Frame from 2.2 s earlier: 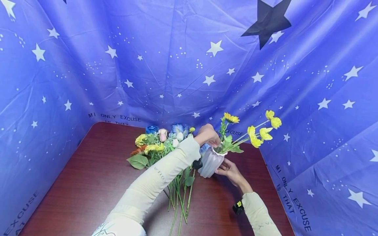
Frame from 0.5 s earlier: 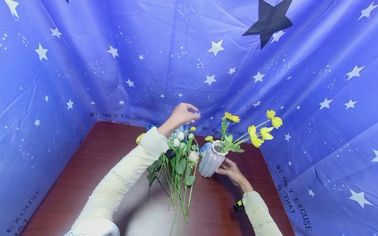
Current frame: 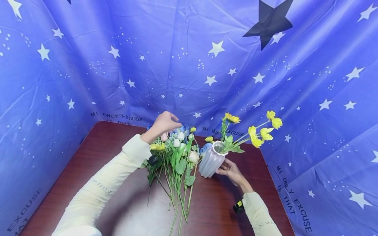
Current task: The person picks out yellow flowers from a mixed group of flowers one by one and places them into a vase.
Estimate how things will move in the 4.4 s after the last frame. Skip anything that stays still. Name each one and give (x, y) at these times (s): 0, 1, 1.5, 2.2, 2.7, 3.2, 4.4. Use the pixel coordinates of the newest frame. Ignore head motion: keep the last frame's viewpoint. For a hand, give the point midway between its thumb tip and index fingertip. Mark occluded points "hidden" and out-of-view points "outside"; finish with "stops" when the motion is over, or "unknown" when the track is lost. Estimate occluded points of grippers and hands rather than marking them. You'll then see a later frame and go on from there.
left hand: (185, 125) (157, 170) (154, 180) (157, 177) (157, 175) (158, 166) (160, 177)

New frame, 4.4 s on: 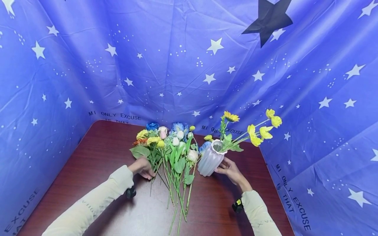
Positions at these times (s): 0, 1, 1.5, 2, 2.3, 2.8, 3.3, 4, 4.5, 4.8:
yellow carnation: (154, 151) (157, 143) (162, 140) (166, 136) (167, 133) (170, 127) (175, 118) (186, 108) (194, 103) (198, 100)
left hand: (159, 177) (158, 165) (159, 159) (163, 157) (164, 154) (169, 147) (175, 140) (187, 132) (197, 128) (204, 125)

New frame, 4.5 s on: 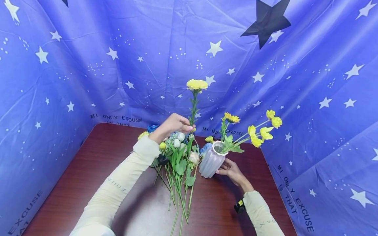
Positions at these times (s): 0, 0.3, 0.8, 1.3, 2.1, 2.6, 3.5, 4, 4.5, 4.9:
yellow carnation: (194, 104) (199, 102) (208, 102) (217, 105) (225, 108) (227, 109) (227, 117) (226, 120) stops
left hand: (198, 129) (204, 126) (213, 126) (221, 130) (224, 134) (228, 132) (224, 139) (225, 141) stops

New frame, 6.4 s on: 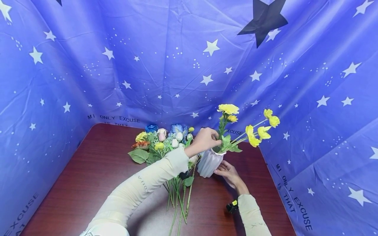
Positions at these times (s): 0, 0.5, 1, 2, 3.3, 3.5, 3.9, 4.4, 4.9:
yellow carnation: (223, 123) (221, 124) (220, 124) (224, 130) (221, 132) stops
left hand: (226, 141) (224, 144) (223, 141) (223, 144) (206, 140) (201, 137) (190, 134) (178, 140) (166, 148)

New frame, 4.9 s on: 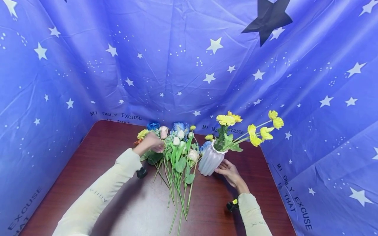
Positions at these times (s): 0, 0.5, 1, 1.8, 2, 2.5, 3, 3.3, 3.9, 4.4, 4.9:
yellow carnation: (143, 135) (143, 135) (143, 135) (148, 139) (147, 139) (148, 139) (149, 140) (150, 140) (155, 142) (168, 136) (175, 134)
left hand: (167, 146) (163, 154) (167, 157) (168, 157) (169, 156) (167, 156) (164, 157) (164, 157) (163, 163) (170, 157) (172, 153)

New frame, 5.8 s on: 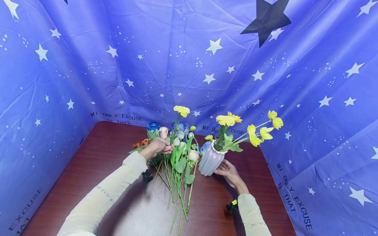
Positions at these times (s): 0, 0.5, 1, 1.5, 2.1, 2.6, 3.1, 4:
yellow carnation: (177, 126) (181, 125) (188, 122) (191, 121) (201, 101) (215, 84) (218, 74) (219, 75)
left hand: (175, 146) (179, 145) (184, 144) (187, 142) (195, 127) (208, 114) (216, 106) (217, 105)

